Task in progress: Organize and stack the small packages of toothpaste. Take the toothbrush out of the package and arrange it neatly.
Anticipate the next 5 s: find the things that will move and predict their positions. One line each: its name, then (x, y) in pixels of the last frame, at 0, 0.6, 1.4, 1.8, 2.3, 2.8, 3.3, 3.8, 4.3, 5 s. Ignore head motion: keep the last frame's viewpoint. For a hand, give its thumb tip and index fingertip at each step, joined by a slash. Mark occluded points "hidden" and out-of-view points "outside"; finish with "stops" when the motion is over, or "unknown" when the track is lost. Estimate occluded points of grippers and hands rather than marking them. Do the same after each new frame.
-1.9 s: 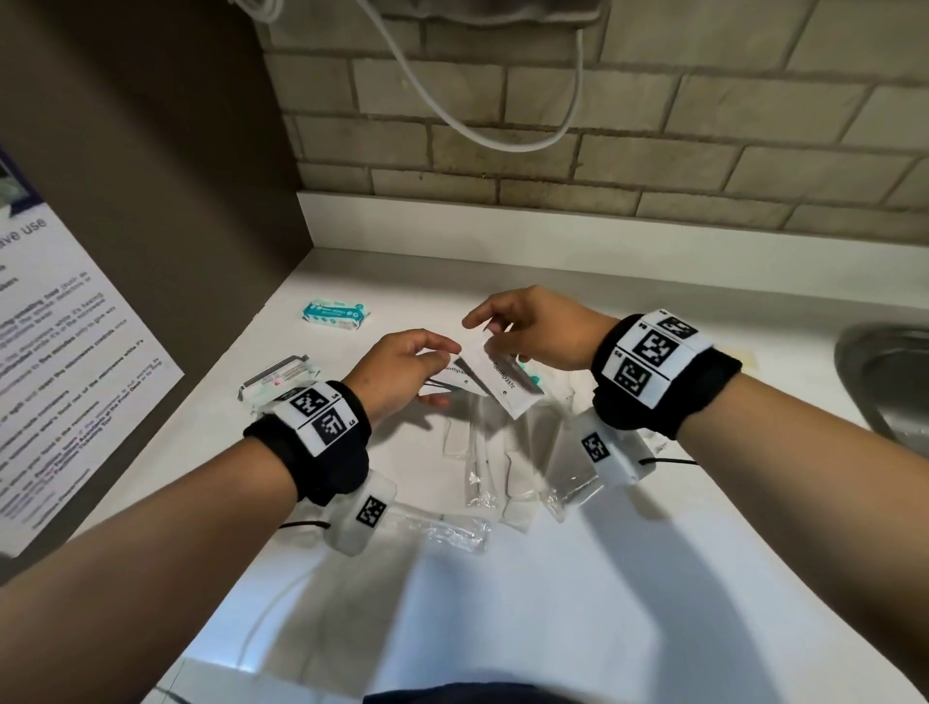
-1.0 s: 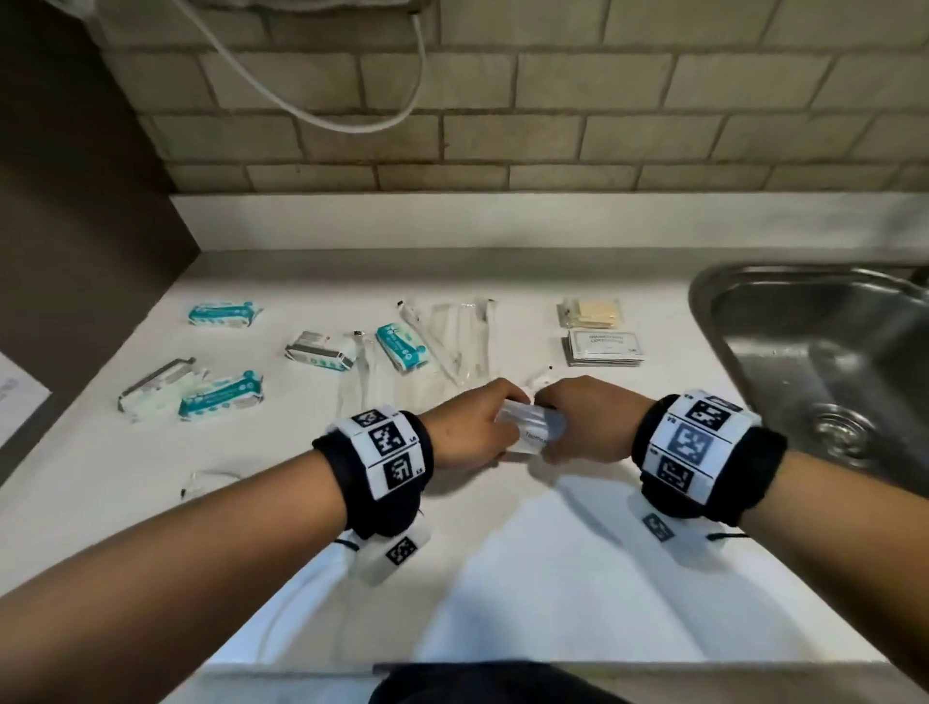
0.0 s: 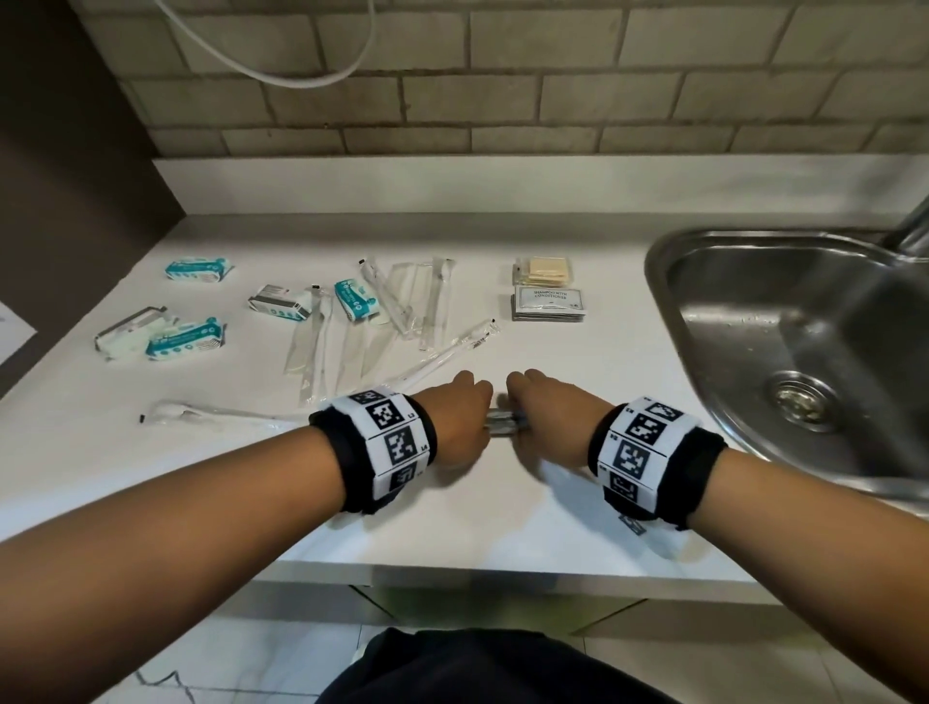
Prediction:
stack of white toothpaste sachets: (502, 421) (510, 416) (524, 392) (553, 359) (565, 337) (560, 339) (559, 335) (557, 331) hidden hidden
wrapped white toothbrush: (443, 357) (443, 357) (443, 357) hidden hidden hidden (417, 356) (433, 332) (409, 267) (360, 285)
wrapped white toothbrush: (438, 302) (438, 302) (438, 302) (438, 302) (438, 302) (438, 302) (438, 302) (433, 313) (319, 217) (253, 377)
wrapped white toothbrush: (221, 417) (221, 417) (221, 417) (221, 417) (221, 417) (221, 417) (221, 417) (221, 417) (221, 417) (177, 373)
left hand: (484, 427)/(479, 410) (482, 419)/(482, 420) (499, 386)/(504, 378) (529, 348)/(522, 334) (542, 337)/(534, 321) (540, 335)/(527, 322) (459, 258)/(438, 259) (435, 296)/(420, 288) (329, 207)/(324, 210) (241, 403)/(227, 393)
right hand: (520, 427)/(514, 409) (524, 439)/(519, 411) (547, 401)/(542, 380) (576, 372)/(572, 357) (585, 348)/(584, 332) (587, 348)/(584, 329) (448, 329)/(479, 339) (443, 357)/(456, 353) (420, 266)/(435, 271) (382, 291)/(397, 290)

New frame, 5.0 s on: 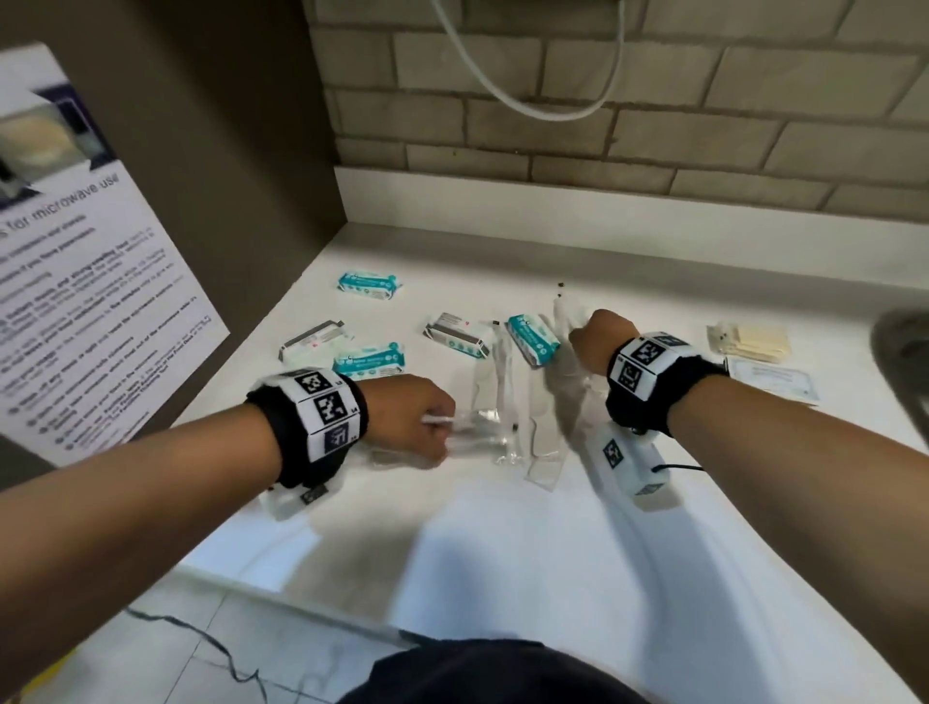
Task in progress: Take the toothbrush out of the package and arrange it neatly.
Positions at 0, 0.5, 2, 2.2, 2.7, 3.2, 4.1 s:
wrapped white toothbrush: (569, 337) (605, 332) (707, 355) (710, 361) (680, 391) (681, 364) (681, 364)
wrapped white toothbrush: (450, 422) (500, 362) (638, 327) (643, 339) (608, 330) (547, 319) (461, 307)
wrapped white toothbrush: (568, 363) (599, 351) (699, 372) (716, 388) (661, 386) hidden hidden
wrapped white toothbrush: (443, 438) (489, 380) (611, 345) (613, 350) (577, 338) (523, 327) (454, 319)
wrapped white toothbrush: (505, 392) (505, 392) (505, 392) (505, 392) (655, 382) hidden hidden
left hand: (443, 452)/(432, 440) (534, 383)/(489, 358) (681, 330)/(648, 342) (706, 328)/(653, 342) (642, 314)/(603, 330) (583, 300)/(554, 320) (499, 288)/(475, 312)
right hand: (579, 342)/(587, 340) (608, 336)/(617, 338) (709, 327)/(716, 357) (696, 331)/(725, 356) (653, 361)/(689, 348) (574, 437)/(587, 391) (488, 379)/(497, 323)

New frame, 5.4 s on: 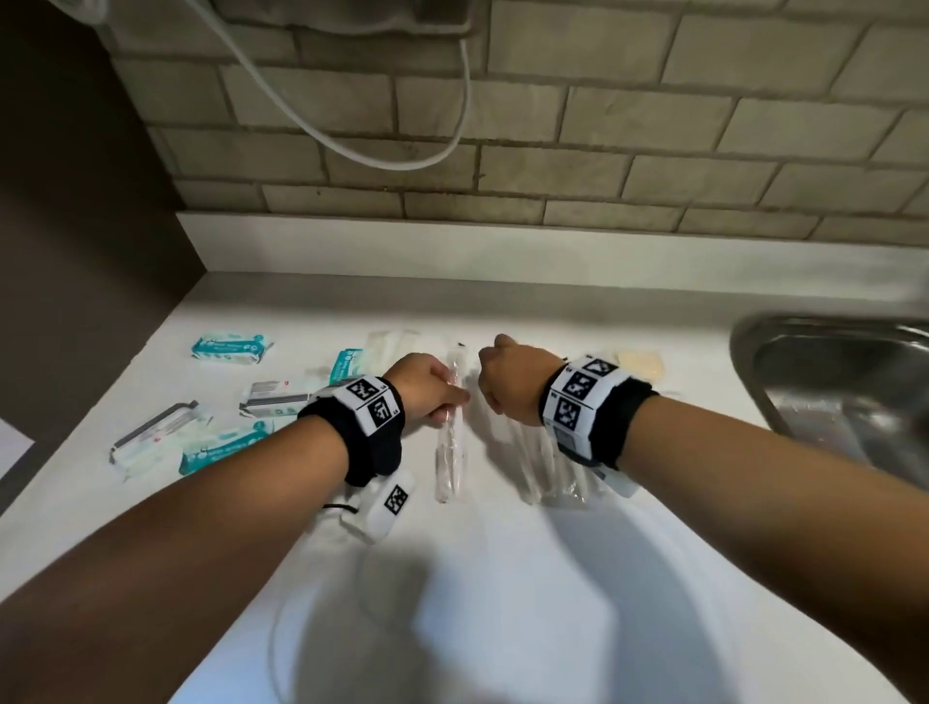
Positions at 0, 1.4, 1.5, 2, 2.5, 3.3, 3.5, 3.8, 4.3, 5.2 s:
left hand: (464, 401)/(452, 389) (462, 466)/(458, 418) (459, 465)/(457, 418) (460, 474)/(457, 419) (465, 465)/(459, 416) (563, 479)/(551, 420) (559, 484)/(544, 427) (563, 481)/(550, 426) (586, 487)/(571, 427) (585, 484)/(569, 422)
right hand: (498, 386)/(490, 395) (500, 460)/(493, 463) (501, 462)/(492, 459) (498, 463)/(491, 461) (495, 478)/(490, 456) (572, 473)/(561, 430) (569, 472)/(559, 431) (568, 464)/(560, 418) (591, 481)/(582, 429) (596, 465)/(581, 433)

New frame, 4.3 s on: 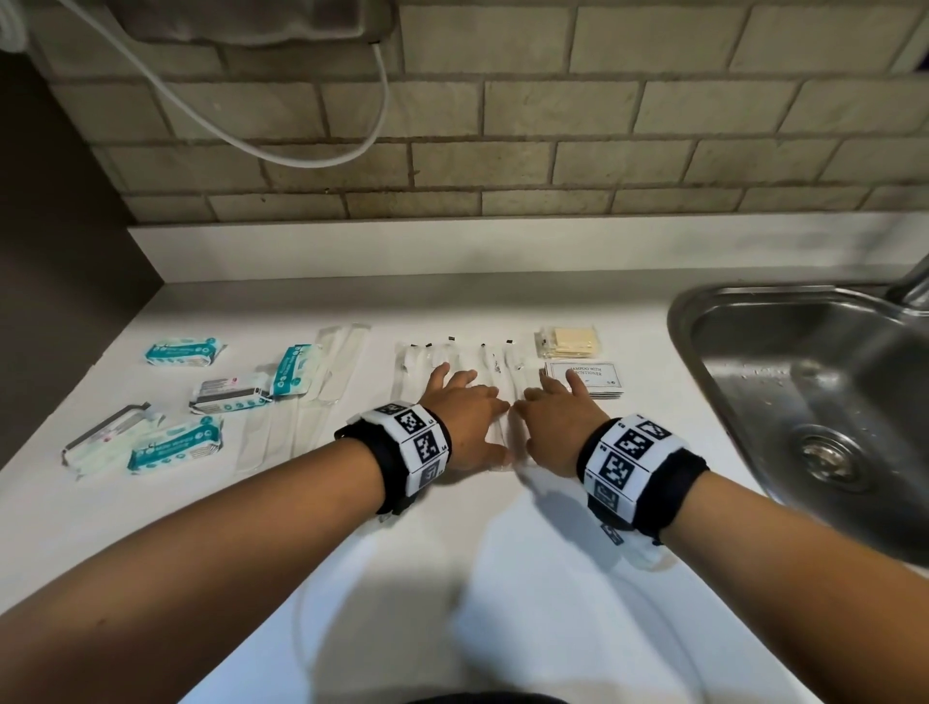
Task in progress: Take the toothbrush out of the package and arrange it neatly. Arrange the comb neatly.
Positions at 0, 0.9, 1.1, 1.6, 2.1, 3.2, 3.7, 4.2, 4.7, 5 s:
comb in clear wrapper: (282, 433) (282, 433) (282, 433) (282, 433) (282, 433) (282, 433) (282, 433) (277, 484) (261, 463) (268, 441)
comb in clear wrapper: (343, 361) (343, 361) (343, 361) (343, 361) hidden hidden (287, 399) (368, 394) (328, 373) (334, 371)
teal mini wet wipe pack: (292, 370) (292, 370) (292, 370) (292, 370) (275, 370) (150, 367) (158, 383) stops
white and teal wet wipe pack: (231, 393) (231, 393) (231, 393) (241, 394) (251, 394) (142, 399) (128, 399) (114, 400) stops
left hand: (517, 454)/(507, 401) (516, 451)/(505, 397) (511, 444)/(504, 389) (305, 399)/(303, 374) (238, 415)/(258, 368) (139, 402)/(157, 369) (182, 379)/(195, 355) (303, 453)/(314, 423) (286, 451)/(279, 426) (287, 433)/(279, 405)
right hand: (521, 448)/(517, 402) (526, 433)/(516, 406) (509, 423)/(505, 396) (378, 429)/(379, 414) (264, 378)/(277, 355) (184, 400)/(189, 359) (253, 364)/(252, 351) (336, 419)/(351, 398) (308, 398)/(296, 384) (316, 400)/(326, 398)

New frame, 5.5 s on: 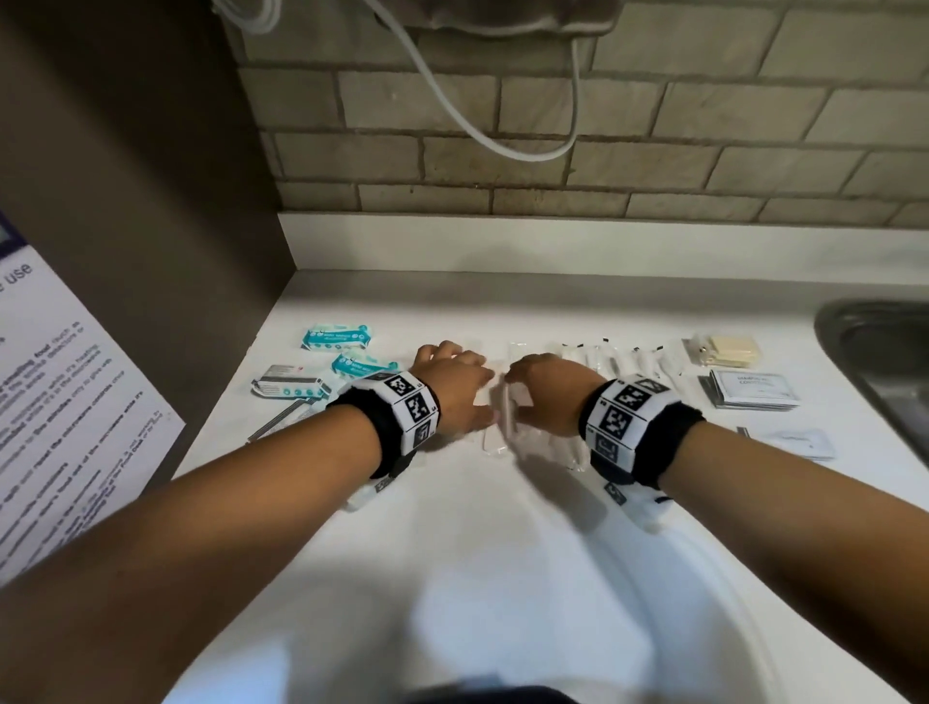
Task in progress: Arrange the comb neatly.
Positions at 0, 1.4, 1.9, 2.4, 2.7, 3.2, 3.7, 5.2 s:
comb in clear wrapper: (520, 392) (539, 413) (535, 414) hidden hidden hidden hidden hidden
comb in clear wrapper: hidden (470, 367) (470, 367) (469, 386) (476, 400) (473, 417) (476, 416) (448, 411)
left hand: (500, 411)/(491, 375) (517, 467)/(505, 415) (517, 461)/(507, 409) (454, 423)/(446, 400) (460, 451)/(446, 410) (461, 470)/(455, 422) (458, 466)/(450, 415) (434, 458)/(429, 413)
right hand: (518, 409)/(505, 385) (540, 456)/(529, 437) (541, 441)/(531, 419) (470, 417)/(464, 409) (479, 441)/(480, 419) (488, 452)/(483, 441) (477, 458)/(478, 445) (457, 454)/(456, 444)

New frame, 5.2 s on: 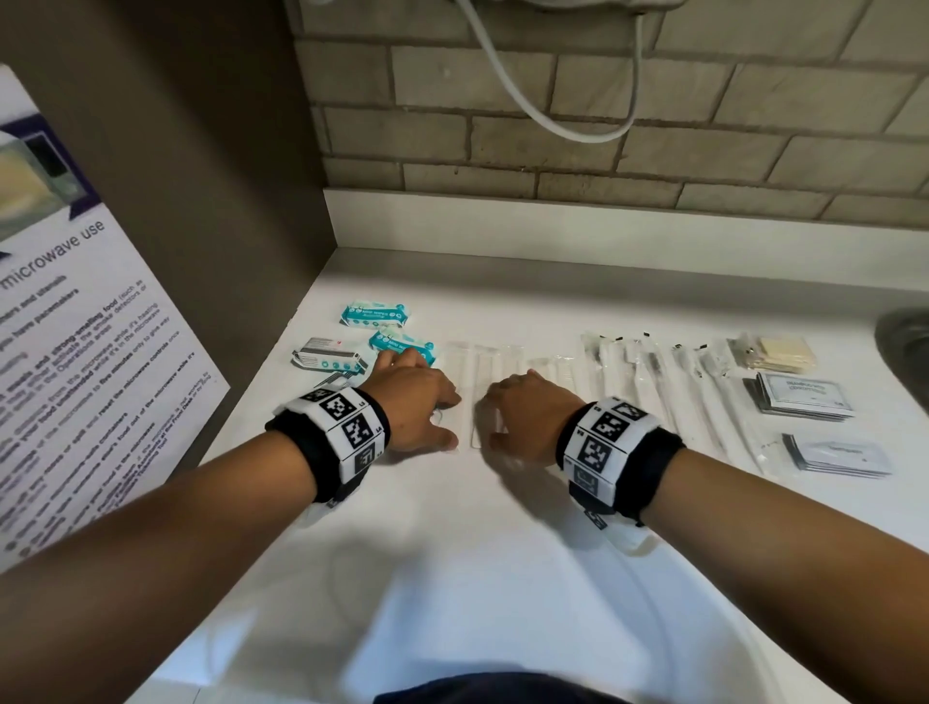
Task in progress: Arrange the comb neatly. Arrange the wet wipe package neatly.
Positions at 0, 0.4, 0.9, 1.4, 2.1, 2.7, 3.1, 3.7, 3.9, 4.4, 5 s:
teal mini wet wipe pack: (402, 345) (402, 345) (402, 345) (402, 345) (402, 345) (402, 345) (402, 345) (402, 345) (398, 345) (396, 335) (410, 273)
white and teal wet wipe pack: (330, 357) (330, 357) (330, 357) (330, 357) (330, 357) (330, 357) (330, 357) (342, 365) (340, 364) (360, 325) (348, 302)
left hand: (466, 438)/(462, 394) (469, 437)/(459, 396) (486, 434)/(477, 395) (500, 444)/(492, 399) (469, 441)/(456, 398) (471, 442)/(456, 400) (468, 442)/(451, 403) (317, 347)/(344, 320) (318, 350)/(337, 315) (375, 337)/(360, 314) (337, 316)/(346, 287)
right hand: (489, 436)/(488, 428) (490, 434)/(484, 428) (503, 429)/(505, 402) (512, 434)/(504, 421) (486, 433)/(477, 427) (488, 438)/(483, 431) (485, 430)/(484, 417) (447, 375)/(442, 345) (412, 356)/(422, 328) (403, 353)/(421, 329) (424, 301)/(435, 265)

